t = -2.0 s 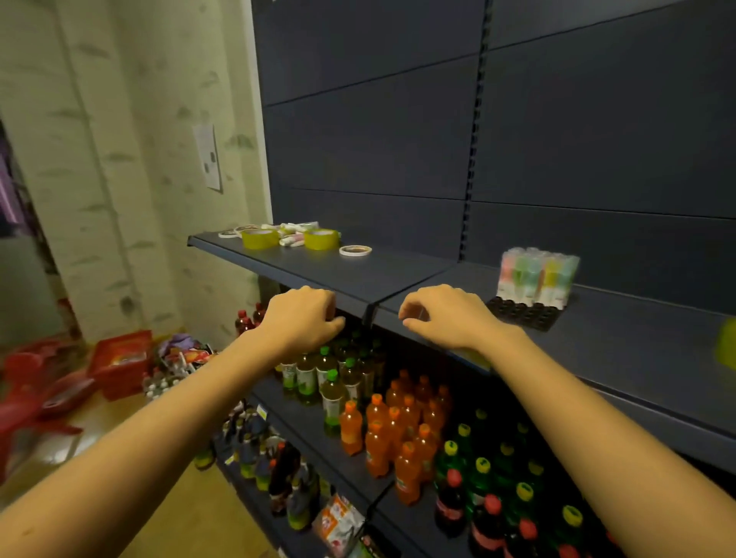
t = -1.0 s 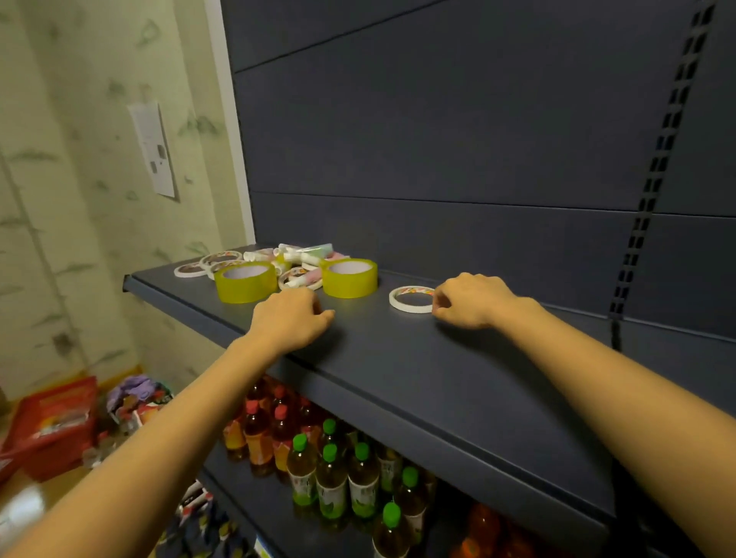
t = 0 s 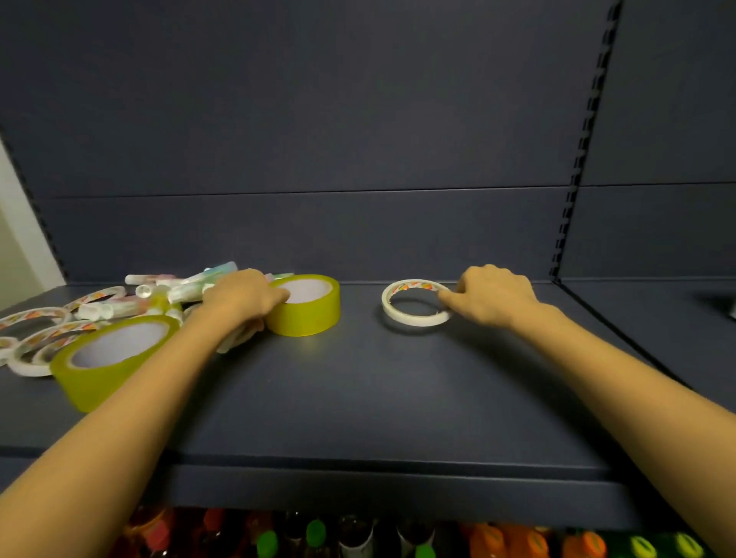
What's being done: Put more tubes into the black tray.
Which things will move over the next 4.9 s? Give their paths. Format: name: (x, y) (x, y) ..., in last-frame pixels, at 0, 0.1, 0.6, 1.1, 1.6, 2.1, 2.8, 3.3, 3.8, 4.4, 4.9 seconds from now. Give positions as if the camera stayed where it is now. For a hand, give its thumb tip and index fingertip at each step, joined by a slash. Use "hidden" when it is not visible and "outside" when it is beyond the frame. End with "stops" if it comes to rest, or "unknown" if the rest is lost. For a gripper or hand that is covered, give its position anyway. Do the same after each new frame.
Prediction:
thin white tape roll: (416, 303) (435, 305) (652, 330) outside outside outside outside stops
yellow tape roll: (302, 305) (310, 305) (511, 306) outside outside outside stops
lilac and white tube: hidden hidden (247, 323) (247, 323) (247, 323) (247, 323) (247, 323) (247, 323) outside (553, 330) (405, 287)
left hand: (282, 287)/(259, 301) (290, 283)/(267, 307) (481, 281)/(459, 307) outside outside outside outside outside outside (382, 437)/(341, 453) (237, 314)/(219, 320)
right hand: (433, 283)/(460, 299) (454, 285)/(480, 303) (697, 311)/(733, 335) outside outside outside outside outside outside (538, 312)/(557, 316) (390, 272)/(411, 285)

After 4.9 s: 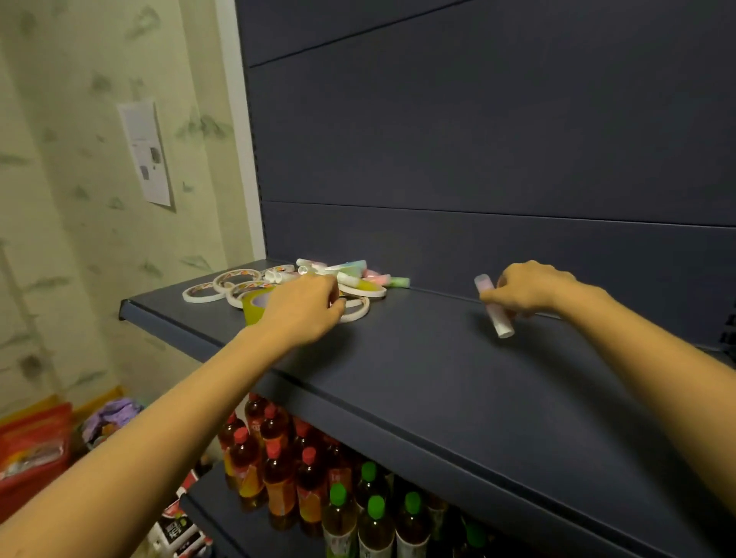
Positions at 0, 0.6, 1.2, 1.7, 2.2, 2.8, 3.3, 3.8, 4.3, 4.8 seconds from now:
lilac and white tube: (495, 306) (468, 303) (564, 342) hidden hidden hidden hidden outside outside outside
yellow and white tube: hidden (360, 282) (424, 255) outside hidden outside outside outside outside outside
left hand: (343, 292)/(333, 294) (377, 282)/(355, 280) (446, 254)/(434, 255) outside outside outside outside outside outside outside
right hand: (481, 289)/(503, 306) (471, 284)/(495, 309) (579, 326)/(602, 357) unknown

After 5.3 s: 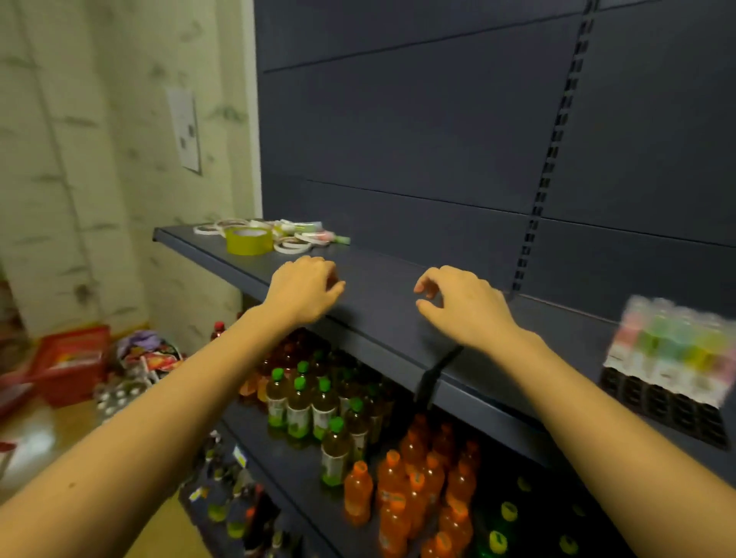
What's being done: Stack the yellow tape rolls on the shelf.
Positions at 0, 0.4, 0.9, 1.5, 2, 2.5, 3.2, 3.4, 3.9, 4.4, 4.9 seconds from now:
pink and white tube: (319, 237) (319, 237) (319, 237) (319, 237) (315, 224) (314, 220) (381, 271) (433, 324) (582, 393) (645, 348) (638, 340)
green and white tube: hidden hidden hidden (289, 224) (289, 224) (300, 218) (348, 237) (388, 270) (525, 302) (594, 328) (612, 338)
left hand: (344, 275)/(331, 274) (215, 255)/(208, 260) (205, 241)/(197, 251) (247, 208)/(245, 213) (282, 205)/(285, 205) (306, 218)/(306, 216) (365, 233)/(367, 228) (409, 267)/(411, 260) (547, 299)/(549, 284) (615, 325)/(604, 304) (638, 318)/(633, 305)
right hand: (418, 291)/(412, 282) (289, 265)/(288, 268) (287, 240)/(291, 247) (321, 222)/(344, 229) (323, 211)/(329, 213) (321, 207)/(330, 206) (394, 256)/(406, 246) (454, 307)/(463, 296) (610, 369)/(636, 362) (664, 332)/(684, 317) (639, 324)/(664, 307)

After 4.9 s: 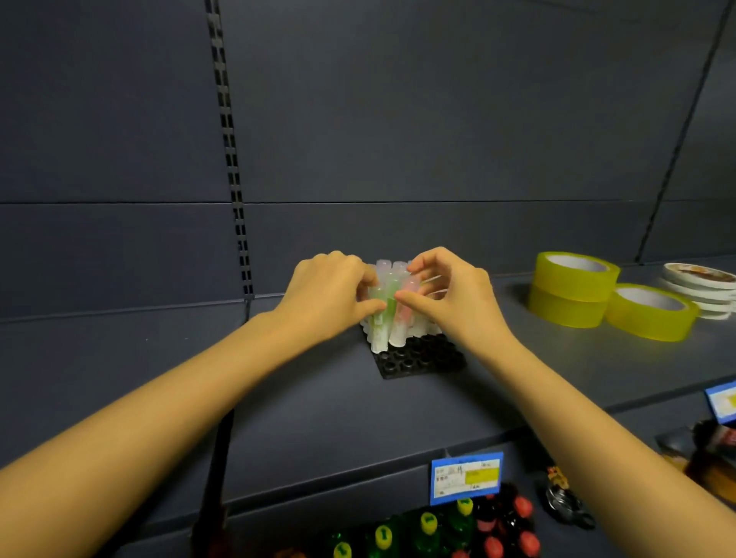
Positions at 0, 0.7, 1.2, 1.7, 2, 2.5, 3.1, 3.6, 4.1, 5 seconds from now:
yellow tape roll: outside outside outside outside outside outside outside outside outside (213, 373)
green and white tube: outside outside outside outside outside outside outside outside outside (416, 392)
left hand: (391, 290)/(378, 277) (309, 303)/(302, 281) outside unknown
right hand: (394, 295)/(408, 273) (395, 265)/(385, 259) (17, 429)/(2, 409) outside outside outside outside outside outside (401, 367)/(423, 346)

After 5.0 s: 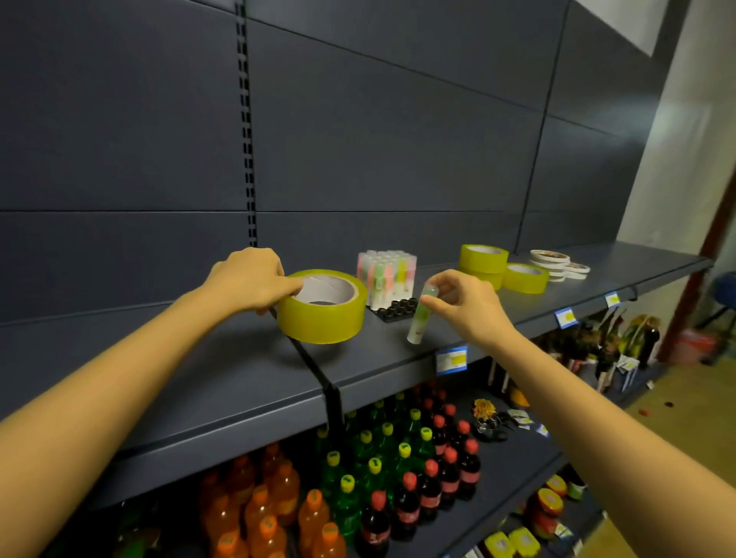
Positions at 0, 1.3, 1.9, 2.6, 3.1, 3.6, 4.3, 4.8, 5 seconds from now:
yellow tape roll: (322, 306) (373, 257) (530, 281) (530, 258) stops
green and white tube: (422, 315) (393, 282) (393, 282) (393, 282) (393, 282) hidden hidden hidden hidden
left hand: (294, 279)/(270, 304) (357, 233)/(343, 257) (523, 259)/(507, 272) (519, 243)/(515, 248) (507, 247)/(492, 247) (533, 352)/(521, 365) outside outside outside
right hand: (419, 296)/(427, 286) (422, 275)/(412, 253) (572, 289)/(565, 290) (568, 261)/(562, 265) (556, 231)/(550, 234) (538, 319)/(531, 326) (315, 471)/(271, 476) outside outside

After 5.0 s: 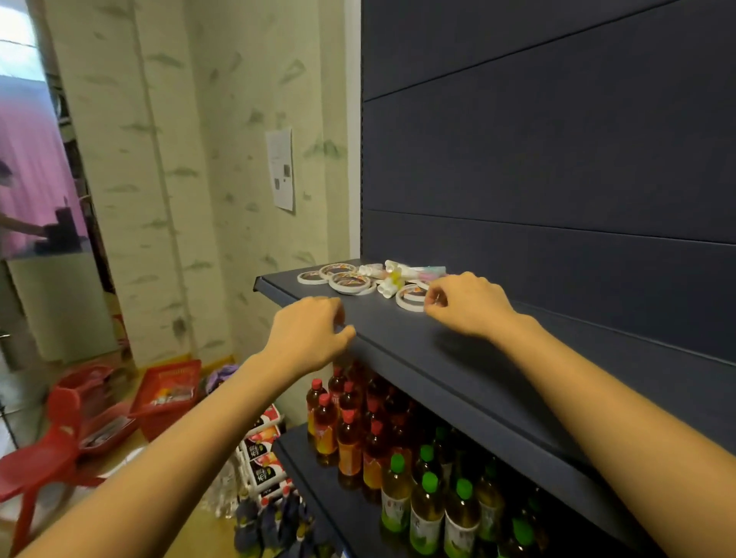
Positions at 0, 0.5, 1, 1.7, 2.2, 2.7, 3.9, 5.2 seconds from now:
lilac and white tube: hidden (411, 270) (406, 270) (408, 253) (429, 269) (452, 275) hidden hidden
pink and white tube: hidden hidden (377, 271) (377, 271) hidden hidden outside hidden
left hand: (355, 315)/(342, 312) (365, 269)/(358, 270) (365, 250)/(362, 251) (372, 250)/(371, 253) (386, 271)/(382, 267) (384, 269)/(389, 268) outside unknown
right hand: (428, 297)/(425, 304) (432, 274)/(436, 278) (410, 269)/(414, 262) (410, 253)/(417, 244) (432, 277)/(442, 269) (453, 284)/(465, 275) unknown

